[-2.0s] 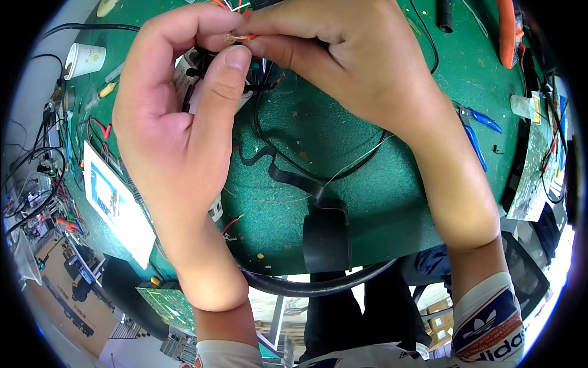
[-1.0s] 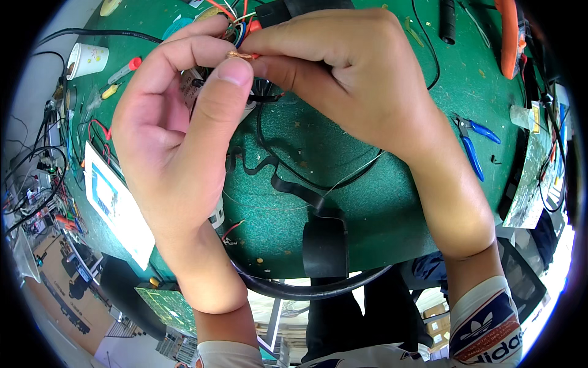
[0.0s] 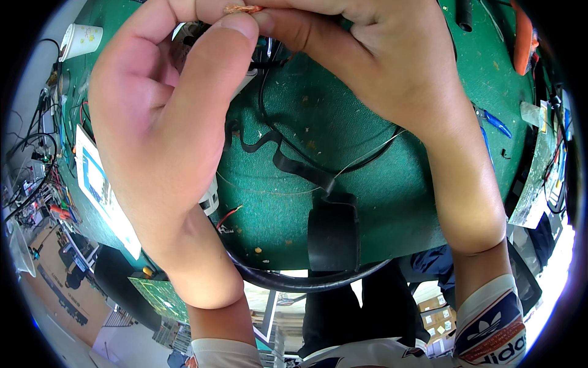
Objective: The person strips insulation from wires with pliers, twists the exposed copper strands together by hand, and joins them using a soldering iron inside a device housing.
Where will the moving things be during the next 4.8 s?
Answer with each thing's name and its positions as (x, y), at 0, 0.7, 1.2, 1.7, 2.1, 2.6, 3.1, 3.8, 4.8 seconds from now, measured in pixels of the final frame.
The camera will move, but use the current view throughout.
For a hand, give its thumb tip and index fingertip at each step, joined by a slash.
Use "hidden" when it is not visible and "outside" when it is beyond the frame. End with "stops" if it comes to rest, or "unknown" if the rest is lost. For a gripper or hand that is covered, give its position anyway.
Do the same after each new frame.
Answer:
white and black device with exposed wiring: (188, 48) (182, 47) (178, 48) (175, 50) (179, 58) (179, 58) (205, 68) stops
red wire with stripped copper end: (251, 9) (248, 7) (246, 4) (247, 6) (243, 4) (257, 17) (256, 26) (256, 24) (243, 11)
left hand: (211, 32)/(215, 18) (211, 39)/(213, 23) (213, 37)/(212, 23) (211, 37)/(211, 23) (210, 28)/(206, 13) (219, 13)/outside (161, 12)/outside (229, 33)/(227, 17) (201, 39)/(204, 20)
right hand: (254, 29)/(263, 20) (264, 7)/outside (262, 16)/(277, 1) (254, 16)/outside (254, 17)/(260, 8) (272, 18)/(276, 10) (281, 19)/(273, 1) (273, 37)/(272, 23) (268, 19)/(267, 6)

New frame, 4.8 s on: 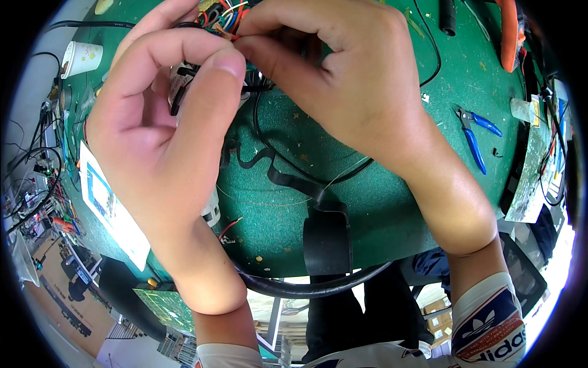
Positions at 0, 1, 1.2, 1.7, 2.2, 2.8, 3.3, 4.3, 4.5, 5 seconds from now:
blue-handled cutting pliers: (471, 129) (471, 129) (471, 129) (498, 131) (362, 118) (339, 114) (321, 112) (330, 109) (325, 115) (433, 78)
white and black device with exposed wiring: (182, 87) (224, 102) (236, 99) (248, 89) (206, 91) (201, 92) stops
red wire with stripped copper end: (234, 39) (244, 36) (262, 35) (269, 43) (283, 41) (280, 39) (278, 38) (273, 38) (273, 35) (275, 41)
left hand: (198, 66)/(200, 47) (218, 57)/(225, 32) (232, 61)/(239, 40) (242, 64)/(252, 58) (255, 61)/(261, 49) (243, 66)/(250, 54) (235, 61)/(245, 50) (236, 57)/(245, 42) (238, 67)/(245, 58) (240, 56)/(246, 47)
right hand: (258, 46)/(256, 34) (305, 32)/(307, 1) (463, 106)/(475, 88) (495, 153)/(493, 142) (420, 64)/(370, 66) (352, 156)/(349, 70) (339, 145)/(329, 64) (359, 127)/(342, 82) (363, 127)/(337, 97) (425, 104)/(404, 58)

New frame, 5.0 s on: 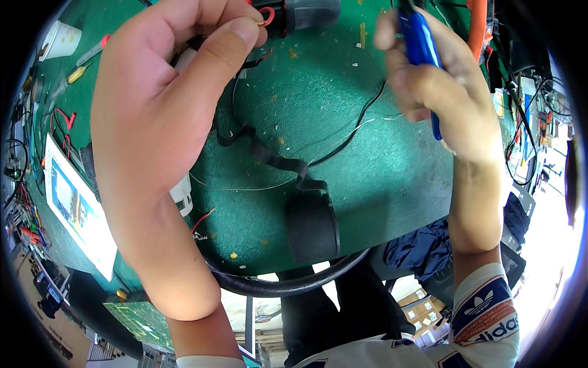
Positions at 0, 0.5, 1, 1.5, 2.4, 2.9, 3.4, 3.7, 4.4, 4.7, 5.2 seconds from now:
blue-handled cutting pliers: (418, 46) (449, 105) (440, 109) stops
white and black device with exposed wiring: (187, 61) (184, 56) (171, 38) (169, 43) (172, 48) (210, 75) (213, 74) (174, 39) (165, 63) stops
red wire with stripped copper end: (268, 18) (265, 14) outside outside (245, 7) (240, 25) (235, 27) (237, 12) (244, 13) (246, 13) (233, 20)
left hand: (235, 27)/(237, 23) (238, 23)/(244, 19) (249, 8)/outside (236, 5)/outside (225, 8)/outside (191, 27)/(208, 30) (187, 27)/(205, 39) (219, 21)/outside (216, 21)/outside (219, 22)/(212, 7) (216, 36)/(204, 17)
right hand: (402, 82)/(381, 45) (431, 98)/(439, 78) (249, 14)/outside (246, 11)/outside (243, 25)/(247, 12) (244, 31)/(253, 24) (246, 26)/(257, 22) (245, 21)/(252, 17) (257, 24)/(257, 13) (260, 24)/(267, 10) (250, 20)/(267, 10)

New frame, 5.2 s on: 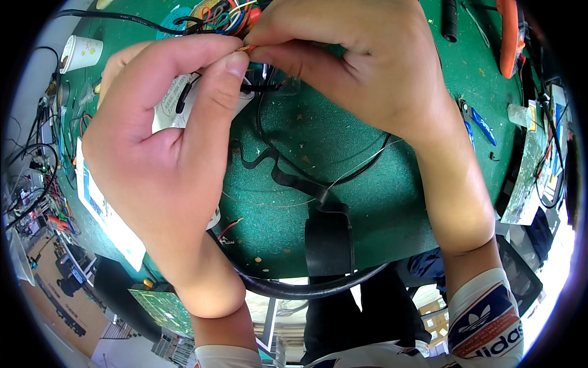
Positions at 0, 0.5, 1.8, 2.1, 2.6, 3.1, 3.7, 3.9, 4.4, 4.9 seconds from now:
white and black device with exposed wiring: (182, 99) (182, 99) (182, 99) (221, 109) (221, 98) (232, 97) (223, 94) (223, 93) (224, 95) (218, 101)
black-sleeved cable with red tip: (276, 86) (276, 86) (276, 86) (269, 86) (264, 83) (263, 78) (263, 76) (266, 78) stops
left hand: (234, 63)/(219, 44) (234, 60)/(212, 43) (204, 54)/(197, 33) (233, 80)/(234, 46) (233, 104)/(234, 79) (231, 108)/(231, 86) (233, 111)/(234, 91) stops
right hand: (265, 48)/(281, 37) (265, 54)/(276, 43) (281, 85)/(299, 69) (281, 96)/(278, 81) (281, 102)/(282, 89) (282, 103)/(281, 87) (285, 105)/(284, 85) (287, 103)/(286, 83) (288, 100)/(287, 80) (291, 98)/(288, 75)

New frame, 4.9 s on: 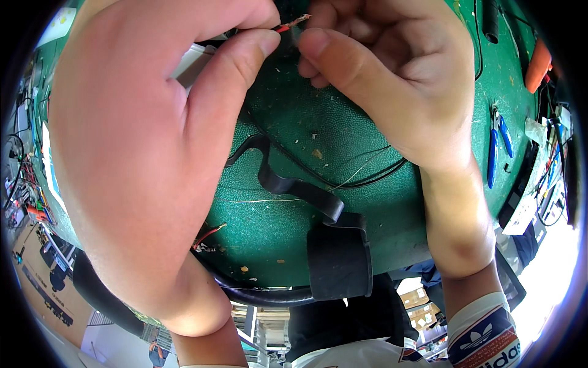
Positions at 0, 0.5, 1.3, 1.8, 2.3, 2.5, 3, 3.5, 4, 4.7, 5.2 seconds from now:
red wire with stripped copper end: hidden hidden hidden hidden hidden hidden hidden outside (298, 9) (296, 12) (294, 12)
black-sleeved cable with red tip: (285, 28) (286, 33) (284, 36) (282, 34) (279, 38) (284, 38) hidden hidden hidden hidden hidden
left hand: (221, 80)/(225, 50) (219, 79)/(221, 52) (222, 79)/(228, 52) (224, 73)/(230, 45) (226, 66)/(231, 41) (236, 47)/(242, 22) unknown
right hand: (307, 66)/(306, 33) (307, 63)/(306, 29) (306, 55)/(304, 16) (301, 46)/(306, 19) (312, 35)/(312, 29) (326, 23)/(322, 20) outside outside outside outside outside

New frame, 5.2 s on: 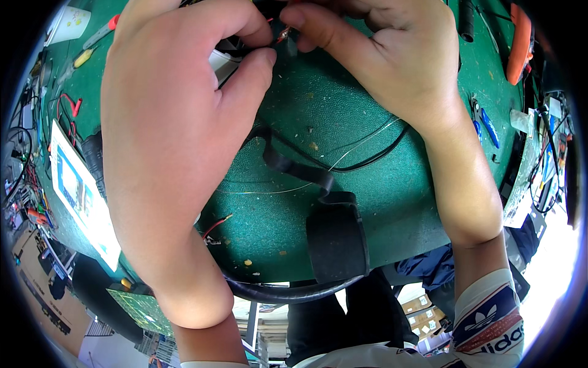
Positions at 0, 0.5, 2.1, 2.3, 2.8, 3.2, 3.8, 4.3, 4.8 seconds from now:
red wire with stripped copper end: (287, 31) (294, 29) (290, 23) (291, 8) (294, 20) (284, 38) (285, 35) (283, 24) (264, 24)
black-sleeved cable with red tip: hidden hidden hidden hidden hidden hidden hidden (273, 33) (256, 31)
right hand: (297, 12)/outside (301, 9)/outside (291, 9)/outside (297, 19)/outside (307, 38)/(284, 7) (305, 34)/(286, 17) (304, 28)/(289, 14) (303, 26)/(291, 4) (284, 22)/(281, 0)

